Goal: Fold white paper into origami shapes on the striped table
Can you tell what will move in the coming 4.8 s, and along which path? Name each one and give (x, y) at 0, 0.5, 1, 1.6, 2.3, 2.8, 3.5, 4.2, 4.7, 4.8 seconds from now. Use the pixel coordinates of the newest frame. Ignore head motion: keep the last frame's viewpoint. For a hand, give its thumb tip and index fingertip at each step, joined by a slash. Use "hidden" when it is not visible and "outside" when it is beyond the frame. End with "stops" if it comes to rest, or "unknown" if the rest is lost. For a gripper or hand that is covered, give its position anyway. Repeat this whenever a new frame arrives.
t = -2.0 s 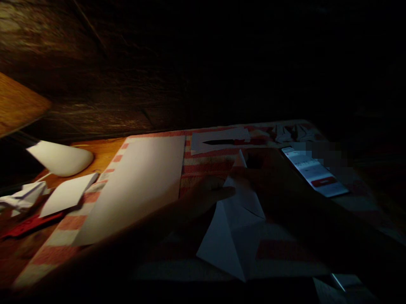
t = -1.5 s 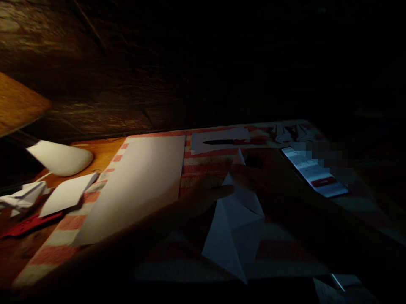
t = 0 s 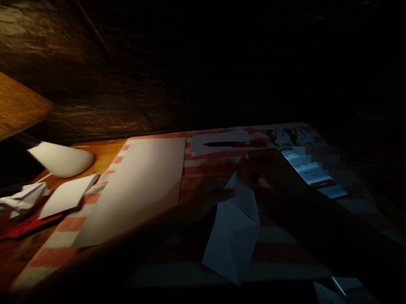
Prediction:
right hand: (237, 162)/(248, 175) (237, 161)/(247, 175) (242, 159)/(246, 174) (243, 158)/(246, 170) (239, 165)/(245, 171) (242, 163)/(245, 169) (241, 157)/(246, 168) (242, 154)/(246, 168) (243, 156)/(247, 167) (240, 157)/(247, 171)

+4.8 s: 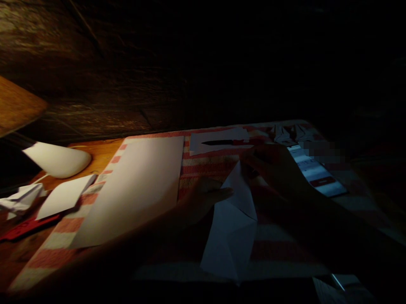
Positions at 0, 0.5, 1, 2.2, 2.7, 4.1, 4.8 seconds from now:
creased white origami paper: (233, 220) (229, 217) (229, 214) (230, 198) (227, 192) (233, 220) (234, 212)
left hand: (236, 194)/(229, 205) (236, 191)/(231, 200) (232, 187)/(228, 196) (220, 170)/(221, 169) (214, 166)/(219, 168) (224, 179)/(223, 171) (225, 177)/(221, 168)
right hand: (238, 155)/(245, 169) (233, 159)/(245, 174) (228, 166)/(245, 179) (230, 171)/(247, 179) (232, 164)/(245, 177) (223, 189)/(236, 193) (219, 183)/(230, 184)

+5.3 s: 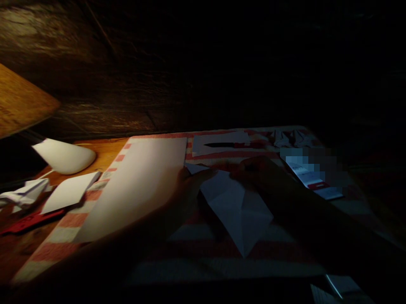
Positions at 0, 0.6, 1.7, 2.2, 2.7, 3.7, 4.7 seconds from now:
creased white origami paper: (233, 204) (231, 208) (234, 216) (233, 216) (231, 212) (238, 219) (226, 204)
left hand: (218, 171)/(214, 167) (218, 172)/(217, 164) (211, 164)/(202, 170) (204, 155)/(202, 165) (226, 176)/(222, 172) (224, 180)/(219, 176) (215, 167)/(213, 166)

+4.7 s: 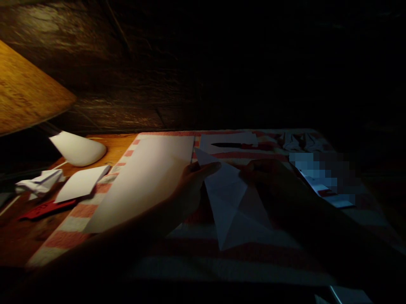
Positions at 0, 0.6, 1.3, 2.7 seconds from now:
creased white origami paper: (233, 204) (229, 207) (243, 205) (248, 199)
left hand: (224, 167)/(221, 166) (232, 174)/(229, 166) (223, 164)/(221, 166) (211, 159)/(210, 158)
right hand: (239, 176)/(245, 179) (230, 183)/(241, 186) (237, 177)/(250, 182) (244, 172)/(252, 177)

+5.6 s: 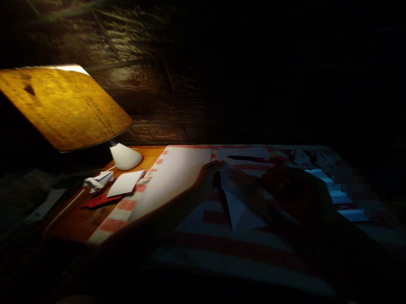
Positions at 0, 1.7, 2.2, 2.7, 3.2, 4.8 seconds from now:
creased white origami paper: (242, 198) (244, 197) (248, 201) (250, 210) (251, 189) (246, 197)
left hand: (228, 162)/(225, 167) (231, 164)/(226, 169) (232, 162)/(230, 167) (216, 156)/(226, 164) (234, 179)/(242, 170) (231, 170)/(234, 175)
right hand: (277, 164)/(276, 177) (269, 159)/(270, 174) (244, 180)/(254, 190) (247, 186)/(246, 190) (252, 174)/(253, 183) (250, 179)/(251, 190)

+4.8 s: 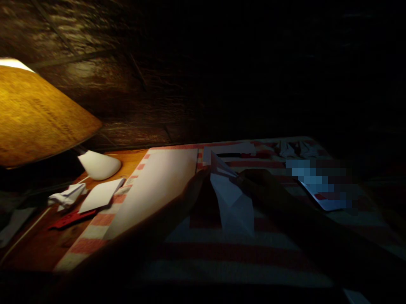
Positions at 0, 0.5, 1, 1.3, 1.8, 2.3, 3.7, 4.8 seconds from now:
creased white origami paper: (232, 198) (227, 200) (231, 203) (232, 210) (236, 213) (233, 217) (243, 202) (235, 204)
left hand: (214, 171)/(218, 176) (223, 180)/(225, 175) (229, 192)/(234, 187) (232, 194)/(232, 179) (229, 195)/(234, 175) (236, 195)/(233, 177) (223, 179)/(229, 171) (228, 183)/(233, 173)
right hand: (234, 179)/(237, 190) (238, 177)/(241, 185) (241, 174)/(240, 169) (240, 175)/(238, 167) (246, 176)/(244, 173) (243, 173)/(240, 159) (238, 169)/(247, 177) (254, 163)/(255, 161)

